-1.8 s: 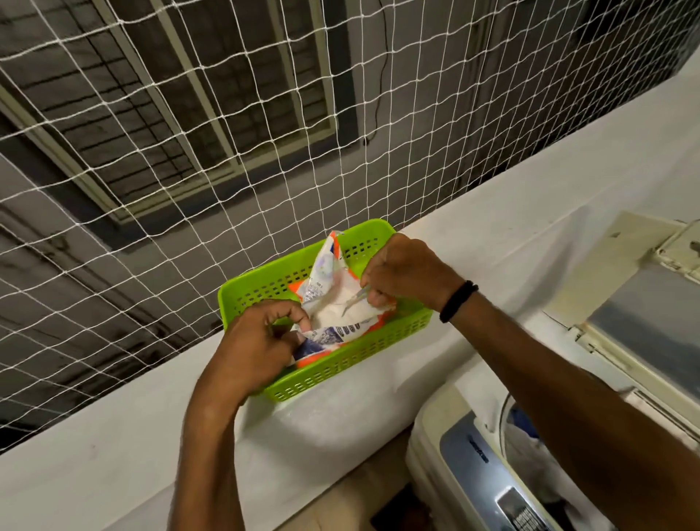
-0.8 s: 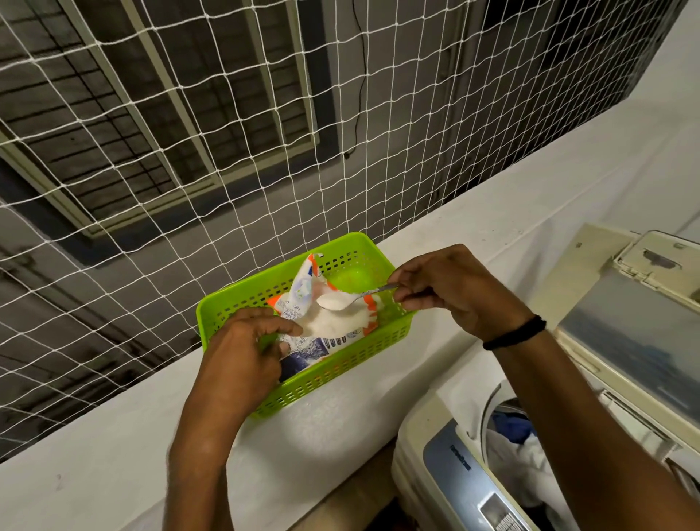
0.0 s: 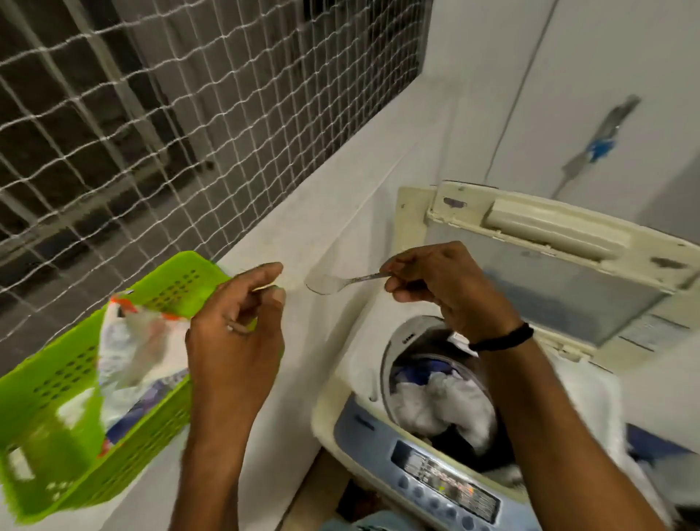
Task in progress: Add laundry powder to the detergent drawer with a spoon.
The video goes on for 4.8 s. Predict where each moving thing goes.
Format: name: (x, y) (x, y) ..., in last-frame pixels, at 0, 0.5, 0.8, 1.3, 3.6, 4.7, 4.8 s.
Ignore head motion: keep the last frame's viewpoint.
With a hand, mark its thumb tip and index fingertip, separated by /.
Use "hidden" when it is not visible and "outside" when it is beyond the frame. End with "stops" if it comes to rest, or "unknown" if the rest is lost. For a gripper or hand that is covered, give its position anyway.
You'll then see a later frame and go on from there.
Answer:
small metal spoon: (348, 281) (500, 304) (512, 328) (497, 343) (164, 360) (184, 318) (197, 311)
left hand: (274, 291)/(278, 268) (445, 307)/(454, 299) (460, 336)/(456, 330) (457, 329)/(463, 345) (121, 424)/(97, 389) (90, 371)/(61, 345) (91, 354)/(69, 333)
right hand: (403, 272)/(389, 274) (548, 322)/(536, 318) (540, 339)/(534, 341) (509, 373)/(509, 354) (188, 329)/(181, 345) (246, 285)/(222, 294) (261, 284)/(235, 290)

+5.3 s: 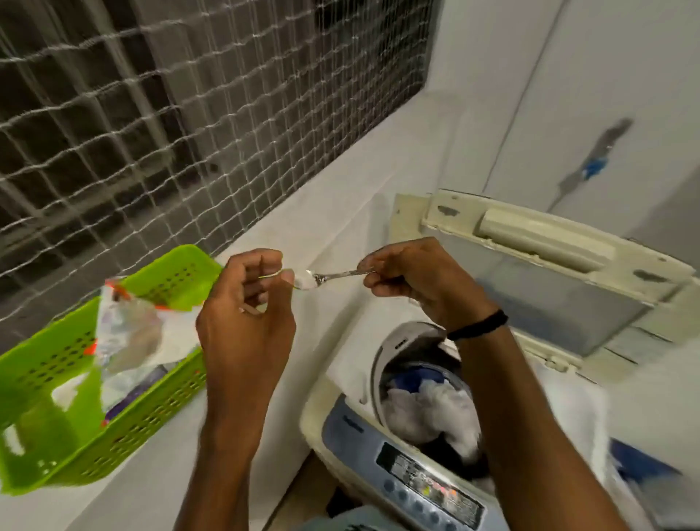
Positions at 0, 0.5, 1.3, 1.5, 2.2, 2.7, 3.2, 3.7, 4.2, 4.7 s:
small metal spoon: (326, 277) (496, 317) (490, 340) (490, 339) (487, 346) (489, 348) (485, 344) (281, 273) (183, 311) (163, 347)
left hand: (291, 269)/(287, 256) (432, 299)/(431, 295) (445, 348)/(438, 336) (445, 350)/(438, 337) (445, 353)/(439, 349) (444, 350)/(440, 343) (431, 329)/(427, 313) (181, 282)/(177, 258) (82, 391)/(101, 376) (99, 397)/(115, 390)
right hand: (393, 270)/(376, 274) (544, 338)/(531, 331) (500, 364)/(496, 346) (502, 362)/(499, 347) (502, 366)/(496, 355) (505, 375)/(502, 355) (496, 364)/(493, 355) (336, 284)/(321, 279) (200, 273)/(207, 283) (167, 320)/(182, 319)

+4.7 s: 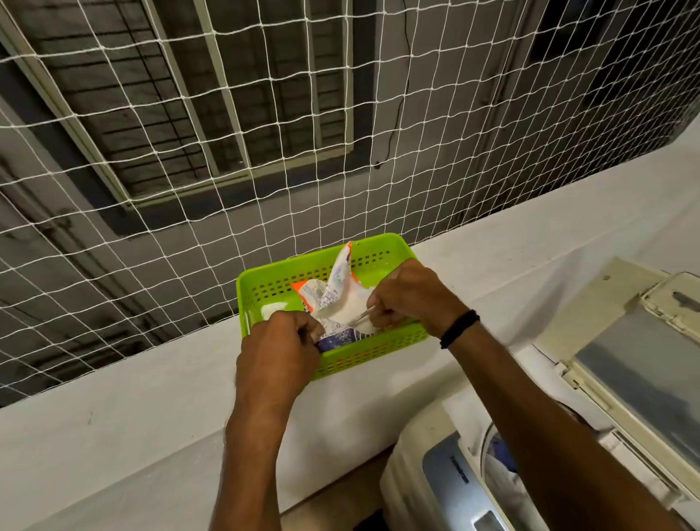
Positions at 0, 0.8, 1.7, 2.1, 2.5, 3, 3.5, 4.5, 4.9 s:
small metal spoon: (360, 316) (409, 291) (677, 437) outside (687, 499) (679, 472) (563, 341) (350, 314) (363, 311)
left hand: (309, 335)/(320, 334) (337, 275)/(346, 263) (610, 392)/(620, 392) (610, 452)/(610, 457) (606, 476)/(623, 480) (623, 424)/(633, 419) (523, 327)/(524, 309) (307, 337)/(313, 324) (309, 331)/(315, 327)
right hand: (376, 297)/(378, 299) (468, 292)/(451, 290) outside outside outside outside (602, 376)/(589, 362) (380, 299)/(372, 308) (410, 290)/(392, 299)

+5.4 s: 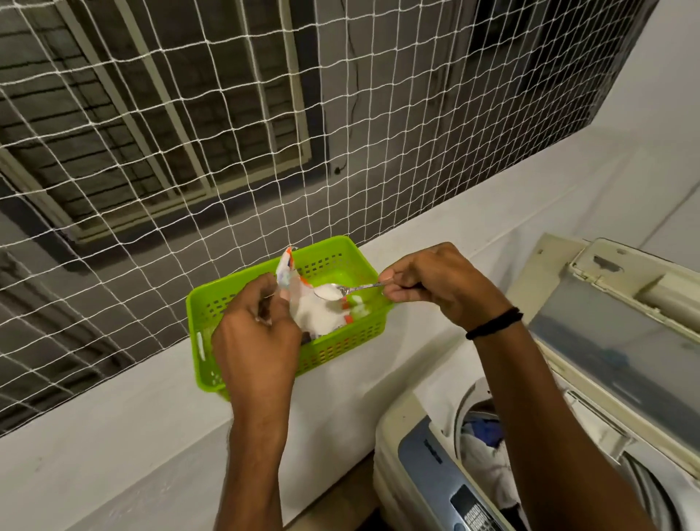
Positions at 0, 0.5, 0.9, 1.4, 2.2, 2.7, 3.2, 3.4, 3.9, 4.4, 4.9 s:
small metal spoon: (350, 290) (496, 304) (619, 378) (621, 439) (617, 434) (617, 446) (563, 375) (489, 314) (338, 290) (303, 313) (313, 312)
left hand: (277, 288)/(275, 274) (434, 269)/(438, 257) (555, 322)/(559, 316) (566, 404)/(561, 408) (567, 408)/(565, 418) (566, 406)/(563, 414) (525, 338)/(523, 332) (464, 292)/(463, 279) (251, 312)/(259, 309) (256, 341)/(268, 348) (259, 330)/(269, 327)
right hand: (406, 286)/(387, 282) (563, 320)/(545, 315) (686, 418)/(664, 406) (646, 469)/(638, 453) (632, 483)/(631, 452) (630, 494)/(626, 465) (583, 396)/(580, 387) (526, 347)/(513, 334) (365, 282)/(355, 282) (325, 295)/(317, 308) (351, 282)/(337, 294)

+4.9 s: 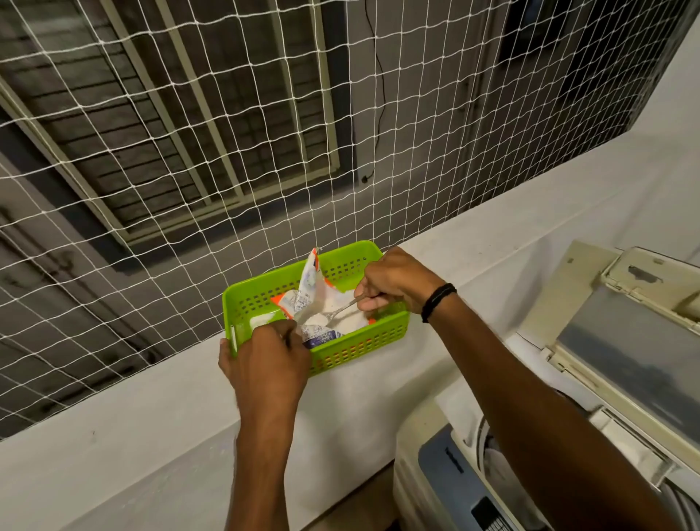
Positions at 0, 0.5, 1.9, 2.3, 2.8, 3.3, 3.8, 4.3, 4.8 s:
small metal spoon: (339, 312) (368, 291) (659, 454) (663, 455) (658, 451) (531, 336) (374, 284) (358, 302) (337, 316)
left hand: (289, 326)/(298, 325) (303, 281)/(307, 274) (592, 435)/(601, 437) (601, 440)/(614, 442) (600, 392)/(597, 383) (524, 284)/(521, 269) (270, 269)/(274, 257) (301, 321)/(315, 315) (290, 329)/(304, 323)
right hand: (377, 285)/(363, 296) (420, 286)/(404, 283) (673, 494)/(667, 464) (674, 499)/(671, 467) (673, 476)/(667, 469) (572, 367)/(559, 357) (415, 271)/(403, 272) (374, 266)/(374, 262) (357, 295)/(351, 302)

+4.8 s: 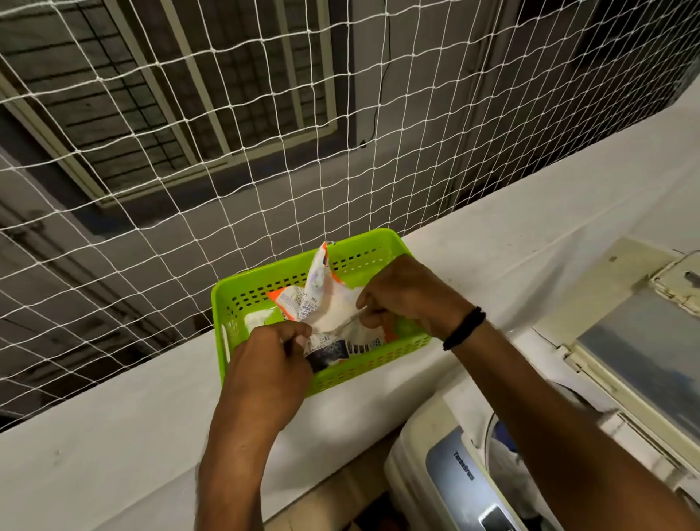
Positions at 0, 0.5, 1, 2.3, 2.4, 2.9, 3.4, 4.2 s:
small metal spoon: (350, 320) (374, 294) (488, 302) (686, 471) (684, 471) (689, 476) (693, 490) (452, 286)
left hand: (295, 337)/(311, 328) (298, 324)/(314, 312) (430, 282)/(451, 267) (607, 440)/(614, 450) (607, 441)/(620, 452) (614, 438)/(628, 451) (615, 435)/(617, 443) (390, 283)/(396, 268)
right hand: (375, 296)/(367, 304) (423, 273)/(413, 279) (574, 319)/(553, 311) outside (687, 514)/(693, 488) (694, 516)/outside outside (503, 317)/(488, 301)

